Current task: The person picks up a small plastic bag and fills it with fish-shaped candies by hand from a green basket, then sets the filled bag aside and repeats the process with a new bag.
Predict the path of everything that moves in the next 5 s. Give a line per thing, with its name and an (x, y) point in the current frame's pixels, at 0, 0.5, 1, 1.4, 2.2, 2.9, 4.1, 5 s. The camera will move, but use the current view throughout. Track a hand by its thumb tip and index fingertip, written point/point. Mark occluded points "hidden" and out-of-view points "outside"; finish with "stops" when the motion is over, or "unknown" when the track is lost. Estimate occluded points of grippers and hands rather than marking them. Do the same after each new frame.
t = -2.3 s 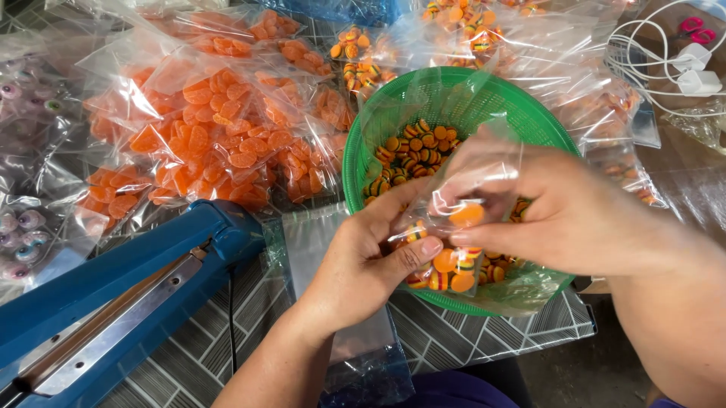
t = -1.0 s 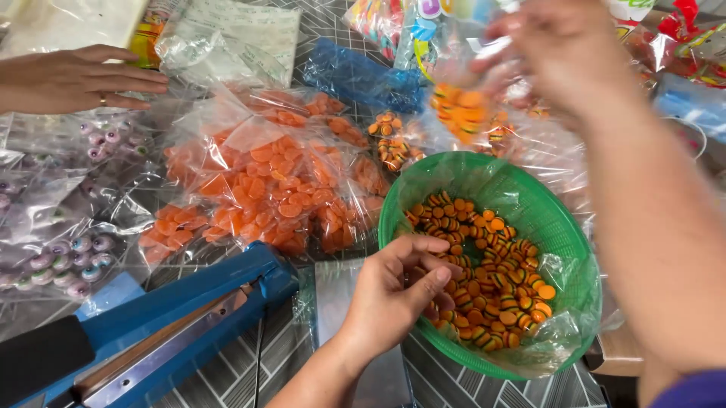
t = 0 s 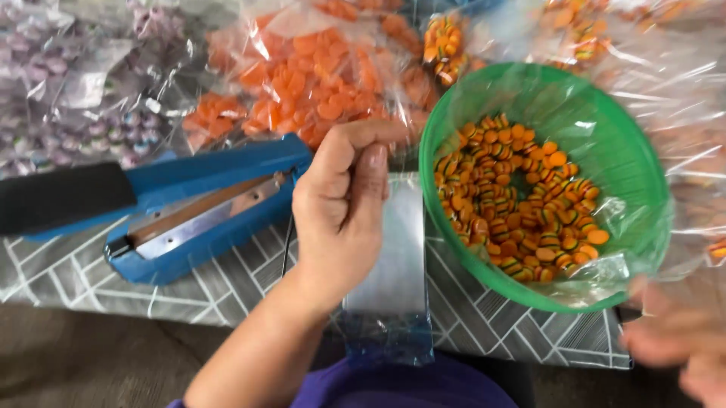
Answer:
small clear plastic bag: hidden (384, 247) (386, 244) (392, 249) (394, 247) (447, 287) (526, 196) (536, 185)
handful of striped orange candies: hidden hidden hidden hidden hidden hidden (640, 151) (528, 207)
left hand: (382, 156)/(405, 146) (364, 312)/(378, 305) (380, 298)/(387, 285) (376, 291)/(383, 288) (415, 330)/(402, 254) (400, 239)/(426, 244) (515, 151)/(494, 189) (526, 240)/(545, 188)
right hand: (680, 360)/(643, 339) (441, 387)/(432, 364) (447, 375)/(439, 361) (427, 339)/(420, 324) (429, 274)/(427, 272) (515, 276)/(522, 252) (641, 166)/(636, 132) (672, 120)/(667, 72)

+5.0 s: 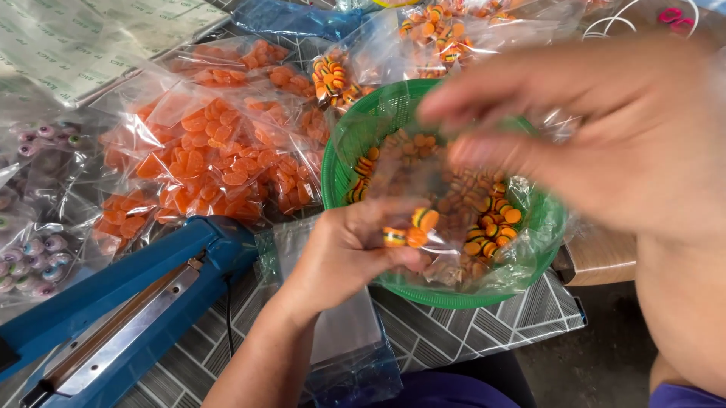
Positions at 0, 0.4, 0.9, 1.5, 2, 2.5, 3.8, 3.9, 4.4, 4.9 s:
small clear plastic bag: (417, 204) (370, 179) (381, 169) (406, 170) (422, 177) (379, 178) (393, 182) (397, 182) (396, 189) (397, 176)
handful of striped orange candies: (413, 229) (364, 203) (363, 204) (400, 199) hidden hidden hidden hidden hidden hidden
left hand: (418, 261)/(423, 207) (372, 223)/(346, 190) (373, 225)/(359, 185) (402, 225)/(398, 174) (426, 224)/(419, 163) (395, 222)/(387, 180) (406, 226)/(391, 177) (408, 229)/(396, 176) (408, 227)/(398, 174) (399, 230)/(388, 176)
right hand: (463, 141)/(440, 104) (452, 176)/(428, 149) (448, 184)/(429, 166) (490, 120)/(495, 71) (448, 198)/(444, 171) (455, 160)/(449, 138) (446, 155)/(438, 136) (459, 123)/(454, 93) (437, 127)/(425, 118) (441, 175)/(406, 153)

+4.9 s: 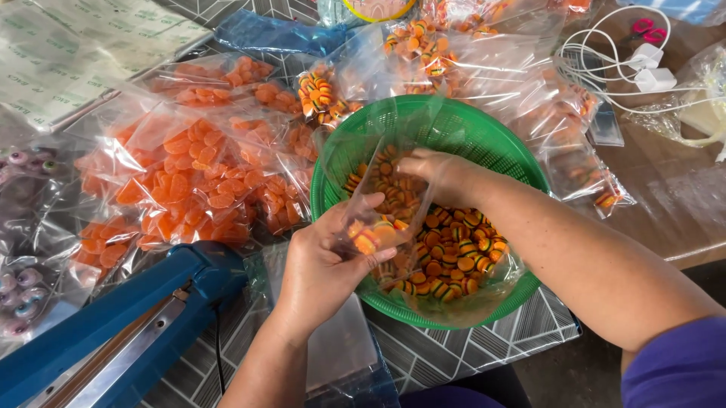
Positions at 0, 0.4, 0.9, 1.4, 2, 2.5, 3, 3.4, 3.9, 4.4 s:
small clear plastic bag: (386, 198) (382, 196) (381, 197) (384, 197) (387, 199) (386, 228) (454, 209) (382, 32) (334, 90) (337, 94)
small clear plastic bag: hidden hidden hidden hidden hidden hidden hidden (310, 309) (310, 309) (296, 321)
left hand: (389, 253)/(377, 199) (390, 251)/(377, 199) (389, 251)/(376, 199) (390, 252)/(378, 202) (390, 250)/(375, 200) (399, 271)/(391, 212) (376, 310)/(363, 283) (309, 352)/(305, 348) (335, 382)/(333, 346) (314, 354)/(316, 359)
right hand: (430, 190)/(394, 168) (418, 191)/(401, 184) (412, 187)/(399, 171) (414, 194)/(407, 182) (438, 144)/(432, 109) (406, 299)/(384, 222) (466, 136)/(443, 132) outside (342, 80)/(347, 51) (349, 401)/(322, 351)

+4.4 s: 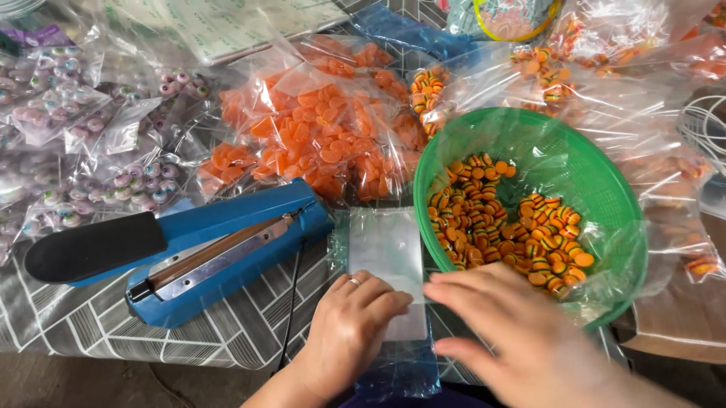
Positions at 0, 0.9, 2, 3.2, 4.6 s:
small clear plastic bag: (386, 272) (450, 347) (486, 244) (487, 244) (466, 257)
handful of striped orange candies: hidden hidden hidden (479, 206) (504, 244)
left hand: (404, 300)/(406, 304) (428, 315)/(439, 303) (460, 204)/(472, 197) (460, 214)/(466, 195) (474, 293)/(493, 258)
right hand: (443, 340)/(432, 290) (519, 290)/(498, 267) (475, 214)/(460, 200) (480, 211)/(492, 204) (504, 236)/(486, 239)

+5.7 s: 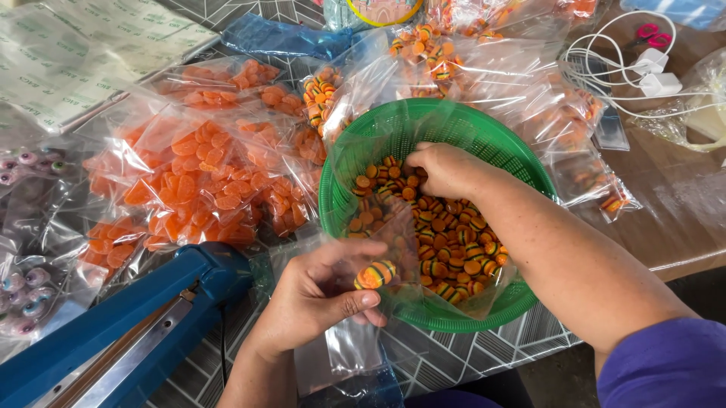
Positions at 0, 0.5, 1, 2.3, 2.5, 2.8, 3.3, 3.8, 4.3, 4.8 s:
small clear plastic bag: (377, 252) (397, 253) (386, 254) (371, 246) (372, 245) (372, 246) (374, 247) (377, 259) (373, 263) (357, 289)
handful of striped orange candies: hidden (436, 171) (376, 246) hidden hidden hidden hidden hidden hidden hidden
handful of striped orange candies: hidden hidden hidden (424, 180) (431, 173) (424, 182) (407, 184) (364, 234) (358, 234) hidden
left hand: (377, 300)/(384, 250) (382, 304)/(391, 255) (385, 299)/(388, 239) (374, 296)/(377, 239) (374, 295)/(377, 239) (374, 295)/(377, 238) (375, 296)/(378, 239) (383, 304)/(383, 261) (381, 307)/(381, 251) (384, 321)/(380, 297)
right hand: (426, 190)/(409, 168) (455, 192)/(421, 150) (390, 241)/(368, 239) (419, 191)/(412, 183) (433, 180)/(413, 176) (410, 208)/(415, 189) (411, 201)/(366, 191) (391, 234)/(348, 247) (359, 271)/(362, 261) (318, 291)/(315, 289)

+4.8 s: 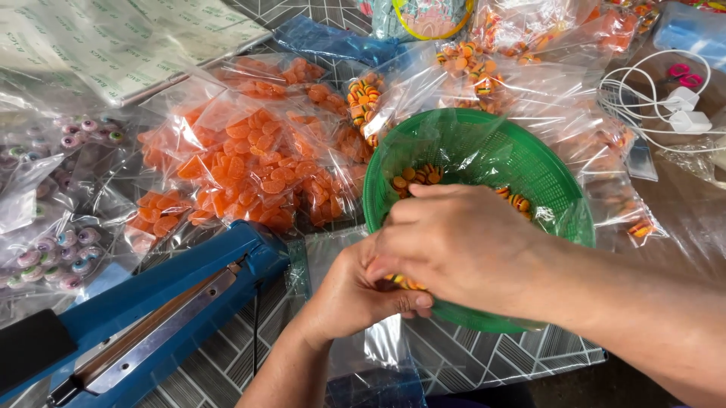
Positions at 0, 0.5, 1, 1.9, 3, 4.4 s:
small clear plastic bag: (403, 272) (469, 106) (388, 23) (383, 98) stops
small clear plastic bag: hidden (345, 319) (345, 319) (345, 319) (356, 295) (489, 372)
left hand: (427, 303)/(423, 282) (376, 221)/(367, 196) (350, 212)/(336, 189) (314, 223)/(316, 224) (358, 325)/(380, 333) (351, 377)/(351, 296)
right hand: (381, 263)/(374, 262) (489, 27)/(471, 21) (450, 9)/(435, 9) (386, 404)/(367, 384) (389, 339)/(398, 342) (544, 360)/(552, 351)

